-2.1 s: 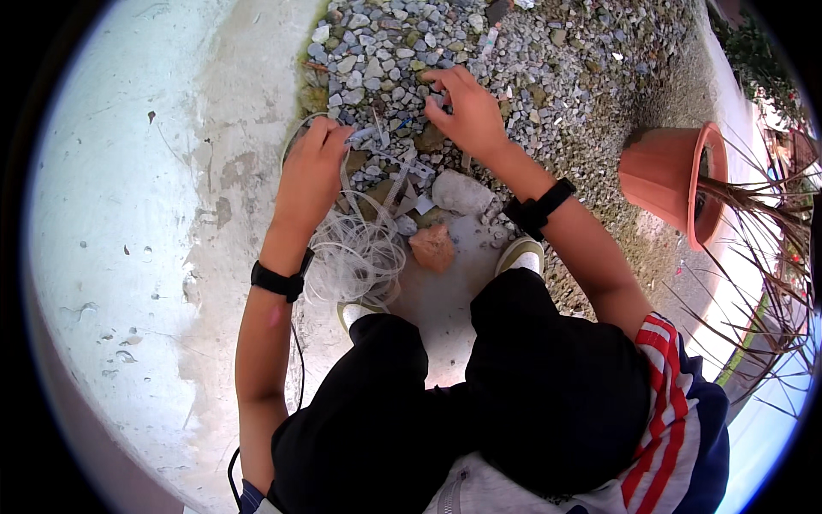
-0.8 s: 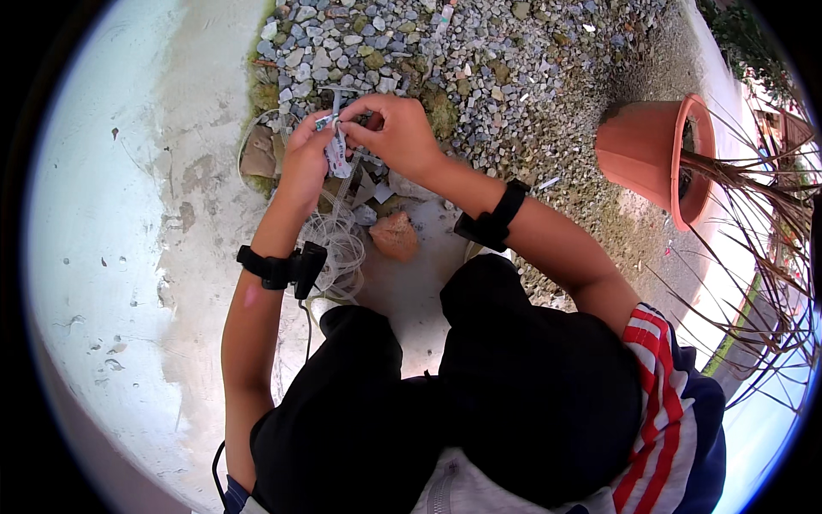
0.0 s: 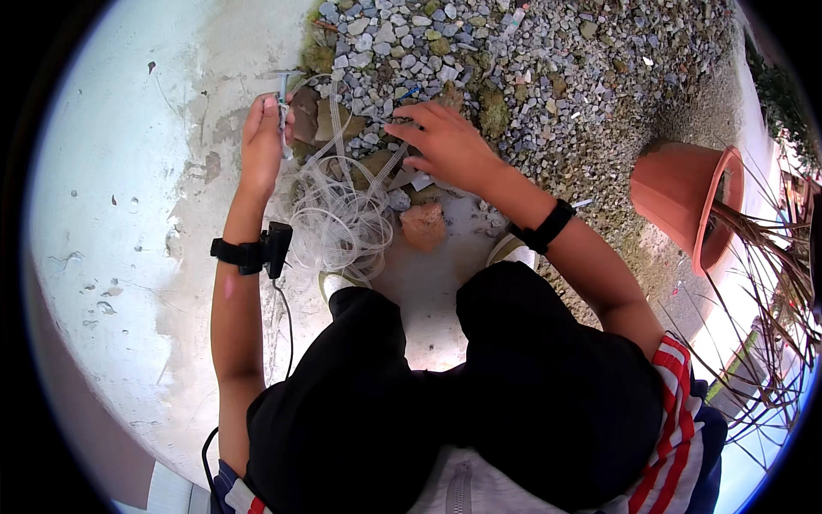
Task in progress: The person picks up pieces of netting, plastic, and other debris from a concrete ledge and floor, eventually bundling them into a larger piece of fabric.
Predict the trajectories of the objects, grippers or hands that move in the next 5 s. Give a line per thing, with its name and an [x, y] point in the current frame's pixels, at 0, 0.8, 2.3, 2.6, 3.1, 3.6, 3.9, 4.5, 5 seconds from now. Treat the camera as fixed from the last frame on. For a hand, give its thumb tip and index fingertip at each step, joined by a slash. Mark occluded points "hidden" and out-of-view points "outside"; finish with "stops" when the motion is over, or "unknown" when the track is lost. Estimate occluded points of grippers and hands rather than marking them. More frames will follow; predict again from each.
grey plastic disc fitting with bunched scraps: [283, 113] [360, 152] [417, 169] [420, 160] [430, 158] [382, 200] [341, 211] [314, 138] [305, 134]
perforated metal strip: hidden hidden [441, 174] [448, 151] [454, 158] [420, 193] [376, 185] [370, 198] [370, 198]
left hand: [273, 98]/[293, 99] [361, 165]/[345, 159] [379, 163]/[404, 153] [397, 163]/[415, 139] [406, 163]/[421, 133] [375, 212]/[360, 190] [345, 228]/[327, 214] [312, 152]/[303, 149] [306, 142]/[301, 138]
right hand: [411, 159]/[394, 131] [417, 149]/[413, 142] [433, 181]/[435, 161] [437, 165]/[443, 144] [467, 172]/[471, 151] [435, 200]/[429, 177] [388, 185]/[384, 165] [327, 43]/[334, 34] [337, 42]/[335, 41]

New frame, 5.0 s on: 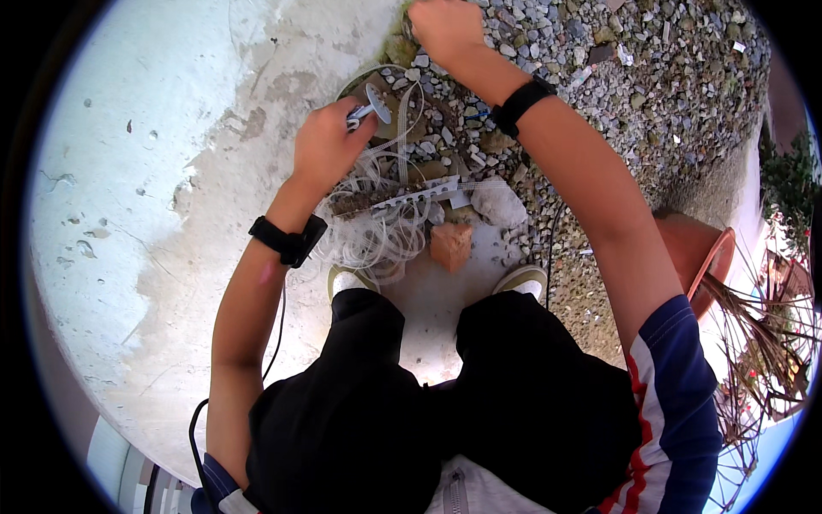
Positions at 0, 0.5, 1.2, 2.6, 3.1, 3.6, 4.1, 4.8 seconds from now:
grey plastic disc fitting with bunched scraps: [372, 107] [395, 13] hidden [454, 73] [333, 185] [379, 140] [440, 89] [370, 195]
rusty curved rod: hidden hidden hidden [535, 81] [385, 201] [400, 186] stops
thin blue plastic stick: [485, 108] [485, 108] [485, 108] [485, 108] [485, 108] [484, 114] [463, 120] [397, 198]
left hand: [373, 115]/[364, 110] [409, 11]/[404, 13] outside [496, 124]/[468, 93] [357, 226]/[346, 202] [399, 163]/[371, 149] [454, 126]/[438, 108] [380, 211]/[370, 189]
right hand: [423, 26]/[422, 25] [421, 18]/[431, 19] [492, 5]/[518, 14] [648, 37]/[631, 40] [495, 163]/[486, 175] [501, 138]/[510, 126] [474, 133]/[479, 129] [412, 203]/[406, 188]

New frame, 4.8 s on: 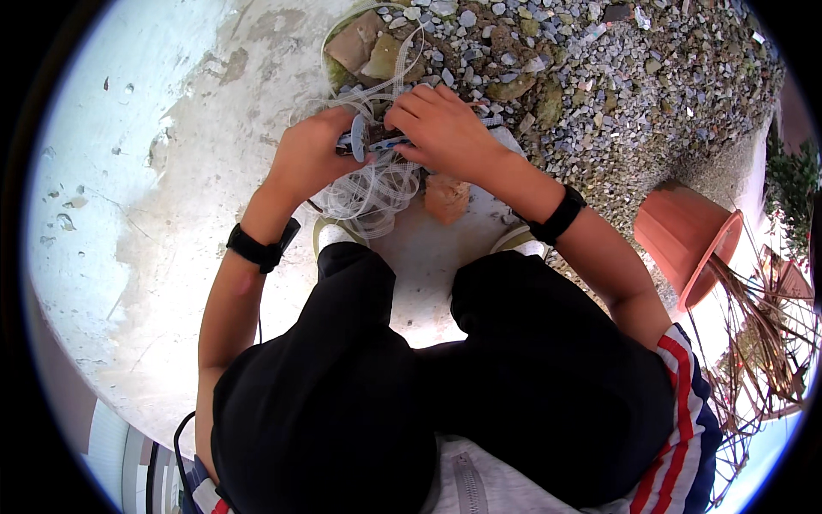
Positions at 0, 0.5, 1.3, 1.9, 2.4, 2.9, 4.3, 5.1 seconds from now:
grey plastic disc fitting with bunched scraps: [357, 137] [366, 139] [353, 161] [344, 137] [301, 106] [347, 96] [364, 86] [360, 86]
thin blue plastic stick: [388, 143] [390, 148] [385, 165] hidden hidden hidden hidden hidden
dirty brown mesh fabric: hidden hidden hidden hidden hidden [385, 118] [409, 103] [422, 87]
left hand: [368, 155]/[357, 131] [371, 159]/[352, 136] [356, 178]/[338, 157] [354, 156]/[341, 120] [329, 117]/[314, 115] [369, 122]/[370, 94] [397, 107]/[376, 88] [385, 106]/[375, 94]
right hand: [404, 147]/[398, 130] [406, 150]/[399, 123] [395, 173]/[381, 145] [388, 131]/[385, 111] [399, 113]/[400, 106] [408, 121]/[410, 116] [433, 87]/[416, 88] [428, 76]/[425, 69]

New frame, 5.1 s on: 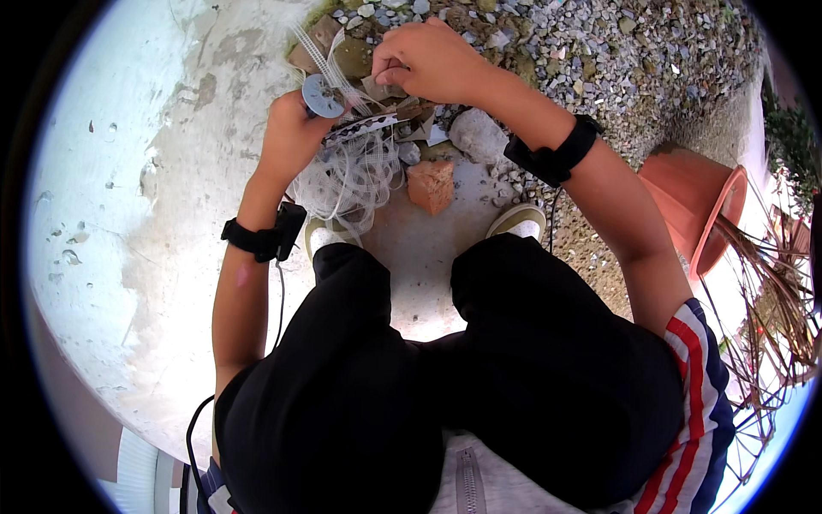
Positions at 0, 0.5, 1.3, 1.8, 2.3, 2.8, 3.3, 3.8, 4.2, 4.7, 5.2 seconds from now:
grey plastic disc fitting with bunched scraps: [322, 96] [348, 87] [385, 26] [389, 2] outside outside outside outside outside outside outside
dirty brown mesh fabric: [381, 87] [403, 68] [450, 17] [460, 12] [470, 10] outside outside outside outside [421, 8] [410, 30]
left hand: [348, 111]/[338, 102] [379, 87]/[371, 72] [418, 37]/[393, 37] [423, 14]/[381, 18] outside outside unknown
right hand: [386, 75]/[383, 69] [420, 54]/[418, 50] outside outside outside unknown

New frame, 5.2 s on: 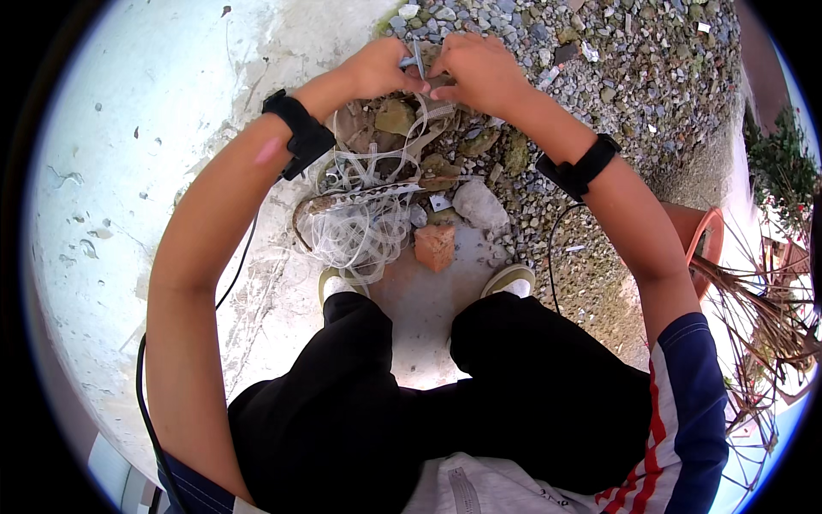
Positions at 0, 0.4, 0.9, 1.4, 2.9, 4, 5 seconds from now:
grey plastic disc fitting with bunched scraps: [416, 59] [418, 70] [435, 48] [457, 31] [426, 29] [440, 56] [443, 35]
dirty brown mesh fabric: [434, 105] [430, 109] [436, 98] [453, 88] [451, 86] [449, 95] [460, 86]
left hand: [427, 90]/[411, 79] [421, 105]/[410, 96] [434, 77]/[422, 64] [450, 56]/[441, 39] [423, 47]/[427, 31] [435, 88]/[414, 74] [451, 63]/[449, 57]
right hand: [439, 95]/[439, 78] [436, 111]/[442, 94] [449, 80]/[453, 67] [472, 52]/[481, 36] [469, 80]/[471, 51] [462, 80]/[457, 66] [462, 64]/[484, 59]

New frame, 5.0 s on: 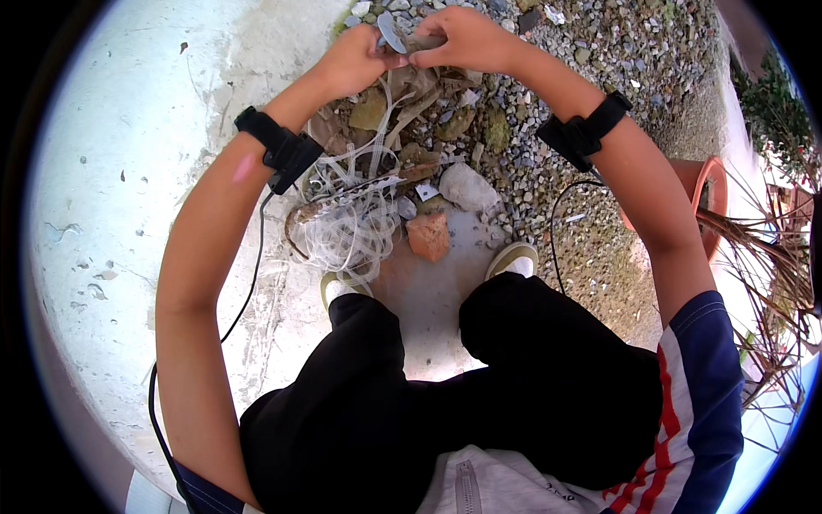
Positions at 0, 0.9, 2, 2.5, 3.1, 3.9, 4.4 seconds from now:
grey plastic disc fitting with bunched scraps: [389, 33] outside [355, 21] [366, 18] outside outside [381, 40]
dirty brown mesh fabric: [417, 80] [436, 62] [436, 43] [425, 38] [424, 31] outside [462, 37]
left hand: [403, 59]/[401, 54] outside [378, 53]/[360, 39] [373, 43]/[352, 42] [395, 9]/[379, 9] outside [401, 68]/[373, 66]
right hand: [413, 59]/[436, 48] outside [493, 69]/[493, 23] [456, 75]/[480, 30] [450, 37]/[468, 22] outside [464, 46]/outside

